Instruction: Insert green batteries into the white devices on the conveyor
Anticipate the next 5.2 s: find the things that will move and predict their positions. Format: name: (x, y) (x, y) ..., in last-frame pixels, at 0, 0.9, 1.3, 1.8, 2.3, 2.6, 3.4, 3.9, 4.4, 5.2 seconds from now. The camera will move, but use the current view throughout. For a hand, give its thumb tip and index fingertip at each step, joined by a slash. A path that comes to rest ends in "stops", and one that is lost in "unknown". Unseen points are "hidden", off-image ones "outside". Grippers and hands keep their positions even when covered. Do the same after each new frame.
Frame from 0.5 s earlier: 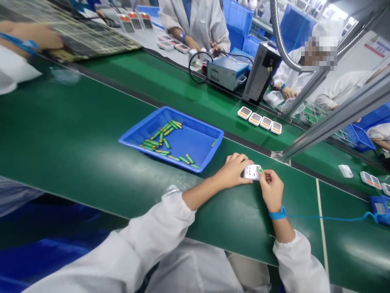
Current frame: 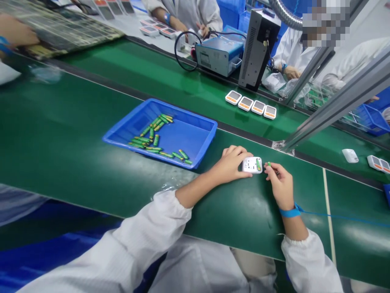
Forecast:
white device with orange-trimmed screen: (252, 165) (257, 173) (260, 173) (261, 173) (303, 184) (347, 197) (348, 201) hidden hidden hidden
white device with orange-trimmed screen: (350, 155) (350, 155) (350, 155) (350, 155) (350, 155) (350, 155) (270, 184) hidden hidden (250, 154)
green battery: (258, 164) (258, 174) (259, 175) (260, 175) hidden hidden hidden hidden hidden hidden
green battery: (268, 164) (268, 171) (263, 175) (262, 176) hidden hidden hidden hidden hidden hidden
pair of green batteries: hidden hidden hidden hidden hidden hidden hidden (181, 150) (208, 151) (257, 164)
left hand: (251, 176)/(253, 158) (250, 182)/(256, 164) (250, 183)/(256, 164) (251, 183)/(257, 161) (254, 174)/(263, 158) (254, 175)/(261, 165) (257, 190)/(270, 176) unknown
right hand: (266, 167)/(263, 166) (271, 172)/(266, 166) (265, 174)/(261, 168) (264, 181)/(265, 164) (302, 192)/(300, 182) (341, 200)/(339, 190) (276, 191)/(283, 176) (183, 154)/(179, 151) (204, 152)/(204, 142) (258, 167)/(256, 162)

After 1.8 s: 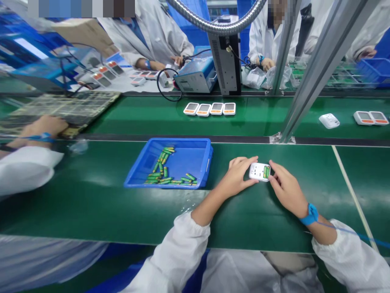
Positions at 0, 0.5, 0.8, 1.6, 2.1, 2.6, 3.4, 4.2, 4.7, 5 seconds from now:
white device with orange-trimmed screen: (260, 172) (309, 169) (370, 167) (363, 175) hidden hidden hidden hidden hidden hidden
white device with orange-trimmed screen: (329, 120) (329, 120) (329, 120) (261, 183) hidden hidden (236, 157) (231, 157) (241, 164) (242, 165)
pair of green batteries: hidden hidden hidden hidden (188, 171) (203, 167) (259, 162) (256, 160) (264, 161) (270, 162)
left hand: (259, 182)/(259, 159) (257, 174)/(261, 155) (258, 175)/(262, 162) (266, 187)/(274, 171) unknown
right hand: (271, 177)/(268, 160) (313, 177)/(309, 166) (365, 172)/(359, 162) (285, 184)/(290, 166) (190, 174)/(186, 172) (200, 169)/(199, 160) (260, 166)/(258, 160) (264, 170)/(255, 168) (260, 162)/(256, 155) (265, 161)/(265, 157)

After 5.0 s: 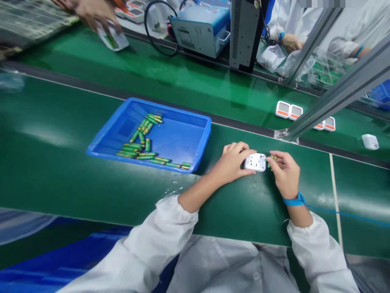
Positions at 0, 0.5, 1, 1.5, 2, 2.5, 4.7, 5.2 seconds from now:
pair of green batteries: (272, 160) (261, 162) (262, 162) (263, 165) (263, 163) (266, 162) hidden hidden
right hand: (267, 157)/(268, 152) (260, 166)/(258, 166) (264, 163)/(260, 158) (267, 159)/(276, 152) (264, 162)/(263, 163) (262, 167)/(264, 154) (166, 136)/(153, 127) (164, 126)/(155, 121)

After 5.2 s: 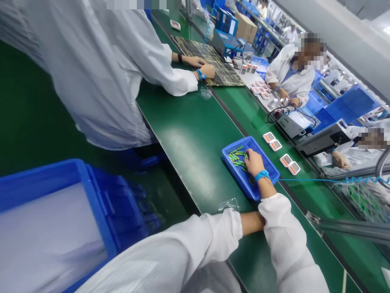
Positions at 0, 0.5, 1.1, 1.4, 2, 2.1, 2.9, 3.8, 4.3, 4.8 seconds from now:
white device with orange-trimmed screen: hidden hidden (296, 221) (298, 222) (298, 225) (300, 229) (299, 238) (312, 252) outside hidden
white device with orange-trimmed screen: outside outside outside outside outside outside outside outside outside (364, 229)
green battery: (247, 156) (283, 196) (293, 222) (290, 219) (289, 221) (288, 224) (289, 233) (301, 241) hidden hidden
green battery: hidden hidden hidden (299, 231) (300, 227) (302, 230) (292, 235) (302, 244) hidden hidden
right hand: (247, 160)/(244, 153) (282, 198)/(281, 191) (297, 226)/(293, 221) (297, 230)/(294, 224) (300, 230)/(296, 221) (304, 232)/(301, 222) (294, 239)/(289, 226) (299, 241)/(297, 230) (346, 282)/(349, 276) (330, 217)/(334, 216)

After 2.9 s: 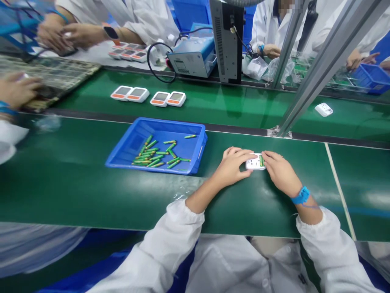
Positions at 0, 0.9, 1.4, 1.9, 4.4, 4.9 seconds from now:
white device with orange-trimmed screen: (255, 162) (262, 161) (337, 156) hidden hidden hidden
white device with orange-trimmed screen: (324, 109) (324, 109) (324, 109) (294, 102) hidden (216, 162)
green battery: (263, 160) (271, 160) hidden hidden hidden hidden
green battery: hidden hidden hidden hidden (165, 144) (260, 157)
left hand: (250, 171)/(257, 158) (254, 169)/(263, 158) (257, 171)/(264, 155) (254, 165)/(260, 157) unknown
right hand: (265, 162)/(258, 155) (265, 162)/(263, 153) (330, 150)/(332, 143) (297, 113)/(300, 109) (168, 148)/(169, 146) (260, 159)/(262, 158)

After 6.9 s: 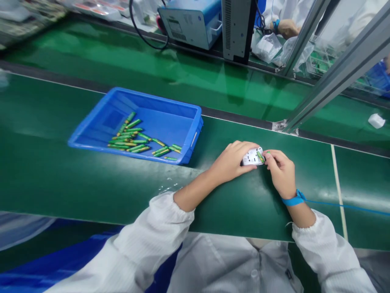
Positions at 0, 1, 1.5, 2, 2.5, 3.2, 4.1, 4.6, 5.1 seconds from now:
white device with orange-trimmed screen: (253, 157) (257, 166) (256, 165) (262, 168) (344, 164) (363, 164) (363, 164) hidden hidden
green battery: (260, 157) (261, 166) (260, 164) (264, 167) hidden hidden hidden hidden hidden
pair of green batteries: hidden hidden hidden hidden hidden hidden hidden (146, 132) (208, 141)
left hand: (256, 167)/(260, 149) (255, 176)/(264, 158) (256, 174)/(261, 155) (256, 176)/(265, 156) (257, 172)/(266, 155) (257, 172)/(265, 165) unknown
right hand: (267, 154)/(261, 158) (270, 158)/(269, 161) (265, 166)/(258, 158) (261, 165)/(266, 147) (336, 173)/(333, 161) (324, 101)/(327, 103) (143, 135)/(146, 131) (154, 134)/(152, 135) (198, 150)/(207, 147)

